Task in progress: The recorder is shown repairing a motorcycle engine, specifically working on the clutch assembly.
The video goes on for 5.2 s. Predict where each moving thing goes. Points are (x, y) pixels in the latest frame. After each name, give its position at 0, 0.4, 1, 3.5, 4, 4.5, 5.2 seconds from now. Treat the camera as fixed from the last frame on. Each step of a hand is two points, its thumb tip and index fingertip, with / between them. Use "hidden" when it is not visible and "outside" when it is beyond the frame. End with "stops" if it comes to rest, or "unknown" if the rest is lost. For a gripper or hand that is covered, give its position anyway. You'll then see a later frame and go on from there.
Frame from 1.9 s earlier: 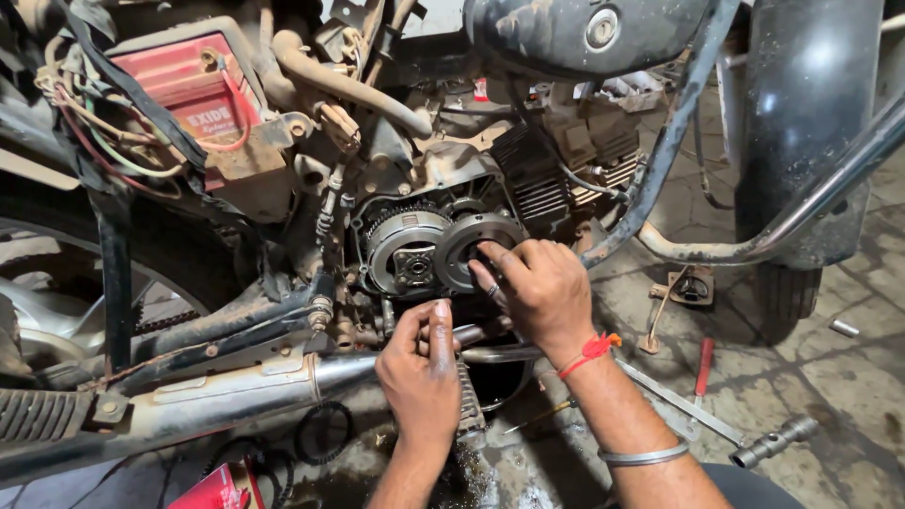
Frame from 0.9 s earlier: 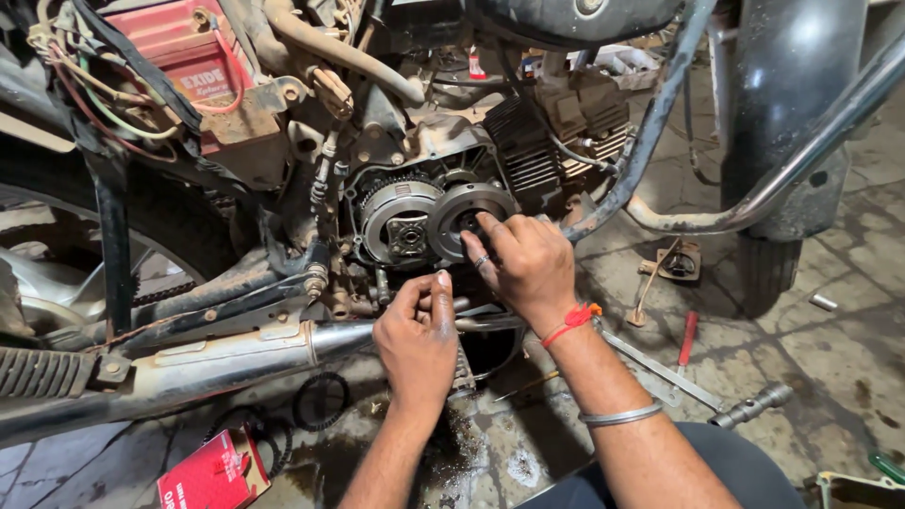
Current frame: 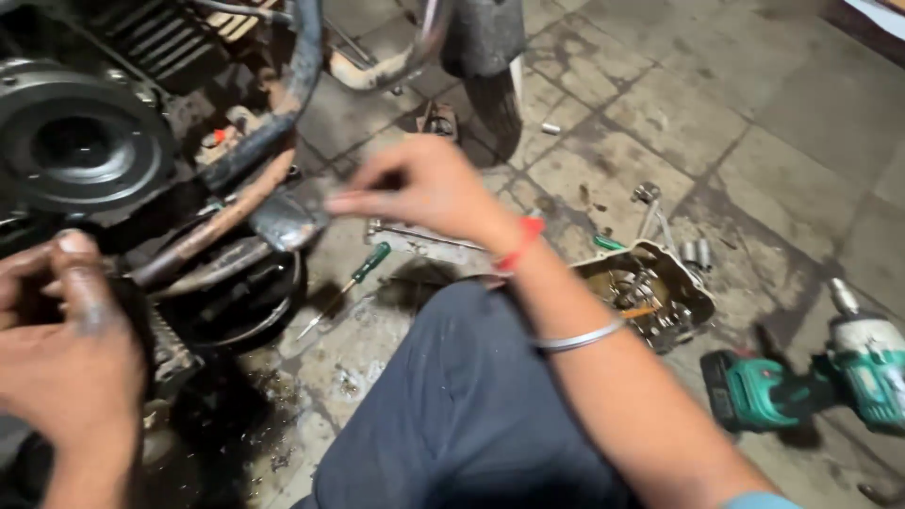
double-ended steel socket spanner: (506, 253) (506, 256) (516, 152) hidden hidden hidden outside
left hand: (77, 244)/(76, 256) (95, 235)/(86, 253) (314, 254)/(266, 220) unknown
right hand: (342, 206)/(359, 196) (525, 245)/(509, 235) (510, 195)/(514, 162) (598, 414)/(574, 378) (567, 424)/(568, 408) (579, 366)/(586, 360) (361, 324)/(353, 321)

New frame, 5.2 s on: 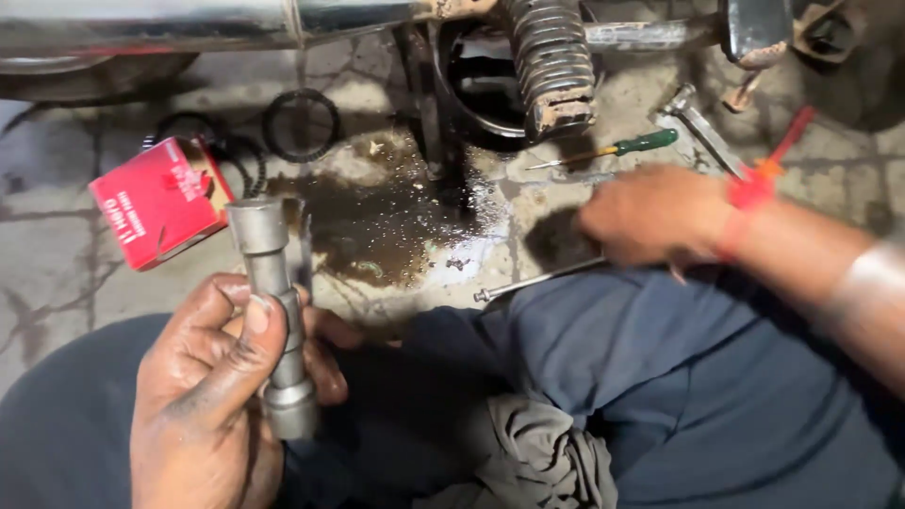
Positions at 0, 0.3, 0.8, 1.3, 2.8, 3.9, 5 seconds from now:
double-ended steel socket spanner: (274, 320) (255, 320) (284, 295) (381, 248) (410, 370) (383, 293) (394, 300)
long steel rod with bolt head: hidden hidden hidden (651, 286) (406, 365) (428, 291) (441, 289)
left hand: (257, 302)/(290, 302) (238, 301)/(276, 299) (276, 265)/(303, 273) (357, 220)/(384, 215) (365, 246)/(441, 288) (374, 269)/(406, 278) (388, 264)/(417, 280)
right hand: (627, 246)/(609, 236) (552, 256)/(555, 237) (493, 296)/(474, 275) (762, 262)/(787, 264) (512, 408)/(422, 339) outside outside

